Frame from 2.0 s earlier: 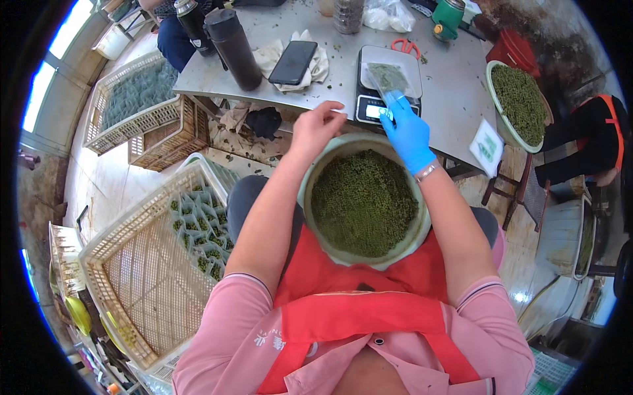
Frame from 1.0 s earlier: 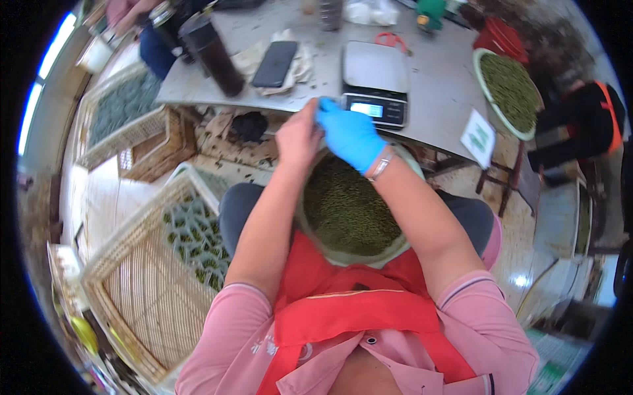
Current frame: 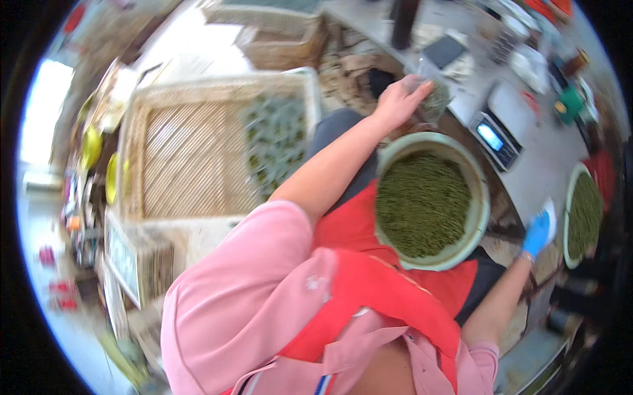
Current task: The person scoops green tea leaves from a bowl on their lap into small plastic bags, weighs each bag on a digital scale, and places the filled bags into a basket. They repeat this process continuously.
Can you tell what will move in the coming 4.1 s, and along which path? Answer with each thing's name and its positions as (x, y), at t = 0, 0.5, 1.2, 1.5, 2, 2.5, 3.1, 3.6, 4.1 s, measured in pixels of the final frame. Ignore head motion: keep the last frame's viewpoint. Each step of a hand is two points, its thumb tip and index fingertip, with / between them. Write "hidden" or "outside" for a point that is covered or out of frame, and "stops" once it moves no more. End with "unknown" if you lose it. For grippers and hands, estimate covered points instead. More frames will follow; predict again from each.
small clear plastic bag of green leaves: (431, 96) (229, 101) hidden hidden hidden hidden hidden hidden hidden
small clear plastic bag of green leaves: hidden hidden hidden (478, 195) (446, 189) (428, 183) (430, 164) (437, 188) (433, 189)
handful of green leaves: hidden hidden hidden hidden hidden hidden hidden (465, 194) (449, 189)
left hand: (429, 87)/(421, 78) (230, 96)/(222, 96) (299, 73)/(299, 62) (462, 173)/(469, 160) (437, 201)/(432, 193) (428, 204)/(430, 195) (428, 155)/(425, 152) (436, 182)/(432, 178) (439, 179)/(438, 175)
right hand: (540, 212)/(544, 206) (546, 218)/(549, 211) (558, 216)/(562, 209) (506, 215)/(498, 199) (449, 204)/(443, 202) (435, 199)/(438, 200) (422, 197)/(431, 183) (487, 191)/(483, 184) (457, 188)/(461, 177)

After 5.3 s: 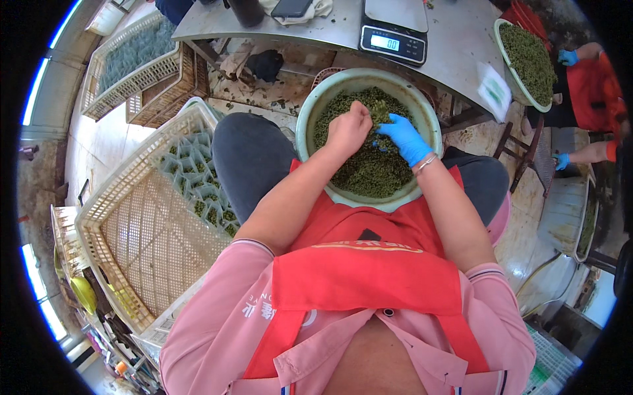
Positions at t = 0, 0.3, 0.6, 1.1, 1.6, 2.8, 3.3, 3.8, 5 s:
small clear plastic bag of green leaves: (370, 128) (366, 127) (370, 127) (341, 116) (368, 130) (351, 129) (378, 114) (376, 112) (396, 13)
left hand: (368, 117)/(362, 115) (363, 115)/(357, 112) (369, 117)/(363, 113) (365, 118)/(360, 112) (368, 122)/(363, 117) (382, 136)/(380, 129) (367, 133)/(372, 99) (367, 133)/(366, 101) (366, 123)/(367, 103)
right hand: (376, 125)/(377, 115) (385, 122)/(377, 115) (383, 127)/(383, 117) (371, 123)/(371, 113) (373, 129)/(372, 122) (367, 132)/(364, 131) (394, 119)/(390, 118) (393, 136)/(388, 114) (374, 129)/(373, 124)

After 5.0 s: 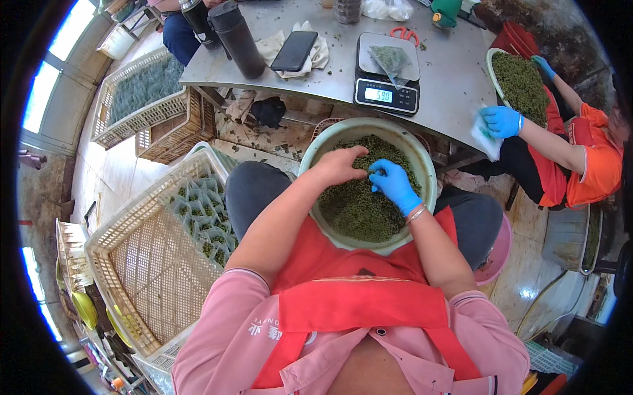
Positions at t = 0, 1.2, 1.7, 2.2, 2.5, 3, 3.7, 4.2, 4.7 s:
left hand: (364, 173)/(364, 153) (378, 159)/(377, 146) (377, 158)/(375, 148) (374, 135)/(372, 115) (375, 92)/(389, 64) (377, 80)/(379, 53) (401, 56)/(392, 43) (395, 45)/(387, 36) (342, 97)/(343, 93)
right hand: (371, 178)/(371, 172) (397, 75)/(398, 65) (390, 77)/(393, 74) (399, 91)/(398, 91) (396, 89)/(395, 90) (393, 85)/(395, 86) (386, 83)/(395, 83) (401, 120)/(398, 121) (396, 98)/(396, 84)

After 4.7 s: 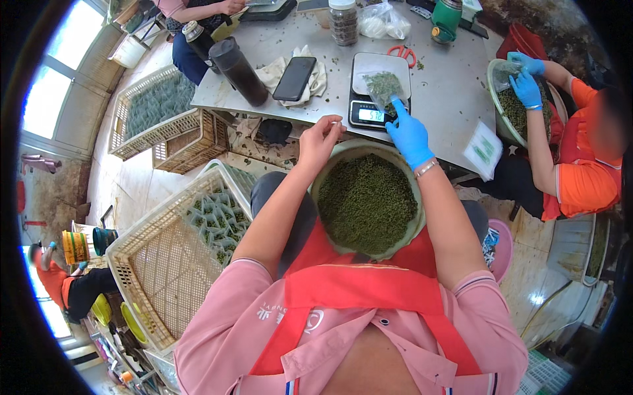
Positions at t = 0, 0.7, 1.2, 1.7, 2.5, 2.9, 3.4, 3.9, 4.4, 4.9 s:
left hand: (338, 125)/(339, 120) (325, 124)/(325, 118) (328, 127)/(328, 121) (381, 141)/(392, 119) (379, 105)/(389, 95) (373, 108)/(380, 90) (353, 105)/(353, 92) (379, 105)/(384, 98) (363, 131)/(365, 115) (372, 175)/(373, 177)
right hand: (391, 122)/(391, 108) (387, 126)/(389, 114) (386, 104)/(392, 100) (397, 113)/(399, 111) (384, 100)/(384, 107) (386, 147)/(385, 147) (392, 126)/(396, 110) (385, 113)/(388, 113) (393, 162)/(392, 164) (392, 165)/(392, 166)

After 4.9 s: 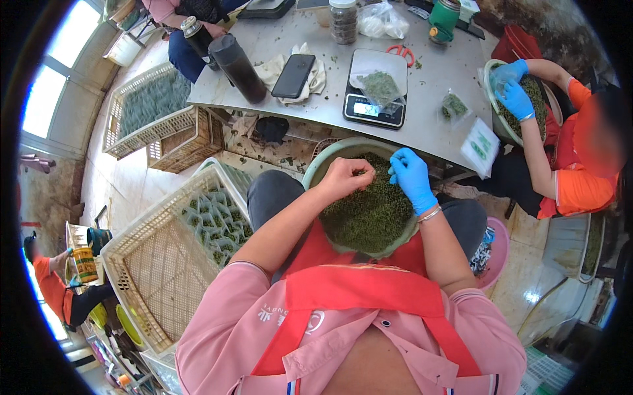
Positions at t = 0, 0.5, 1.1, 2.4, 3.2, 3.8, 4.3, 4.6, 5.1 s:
small clear plastic bag of green leaves: (380, 88) (380, 88) (380, 88) (351, 85) (336, 117) (354, 126) (346, 146) (303, 152) (162, 231)
small clear plastic bag of green leaves: (454, 108) (454, 108) (454, 108) (454, 108) (454, 108) (454, 108) (450, 109) (453, 92) (386, 87)
left hand: (371, 173)/(372, 175) (360, 162)/(363, 169) (367, 189)/(364, 186) (336, 114)/(325, 97) (337, 123)/(333, 102) (349, 132)/(351, 119) (347, 153)/(348, 138) (290, 147)/(300, 139) (162, 230)/(161, 226)
right hand: (390, 163)/(390, 164) (385, 151)/(380, 145) (377, 192)/(377, 190) (358, 105)/(358, 98) (343, 132)/(330, 123) (402, 98)/(404, 90) (443, 115)/(455, 98) (456, 86)/(454, 77) (410, 116)/(407, 98)

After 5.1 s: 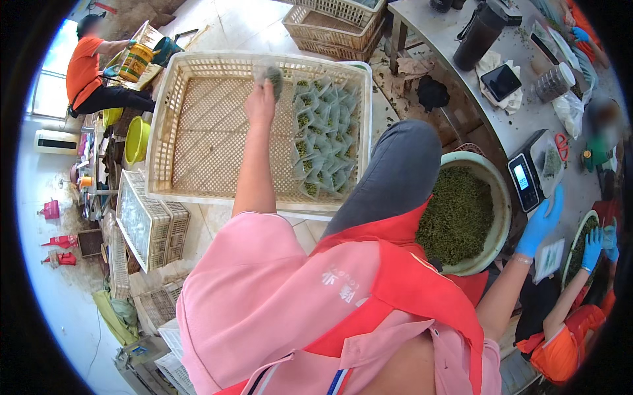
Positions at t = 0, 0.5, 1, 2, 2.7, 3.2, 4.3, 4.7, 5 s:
small clear plastic bag of green leaves: (550, 161) (550, 161) (550, 161) (550, 161) (550, 161) (550, 161) (551, 165) (520, 141) (507, 143)
small green sprig: hidden hidden (456, 221) (496, 200) (542, 182) (545, 182) hidden hidden hidden
left hand: (270, 81)/(269, 77) (296, 92)/(289, 82) (343, 76)/(339, 56) (487, 205)/(501, 191) (480, 203)/(484, 197) (488, 205)/(499, 191) (493, 156)/(491, 150) (502, 148)/(508, 127) (491, 154)/(498, 132)
right hand: (546, 199)/(555, 186) (466, 226)/(469, 215) (448, 224)/(453, 224) (499, 203)/(500, 197) (531, 195)/(529, 196) (502, 210)/(505, 206) (529, 185)/(540, 175) (525, 161)/(524, 155) (497, 156)/(496, 151)

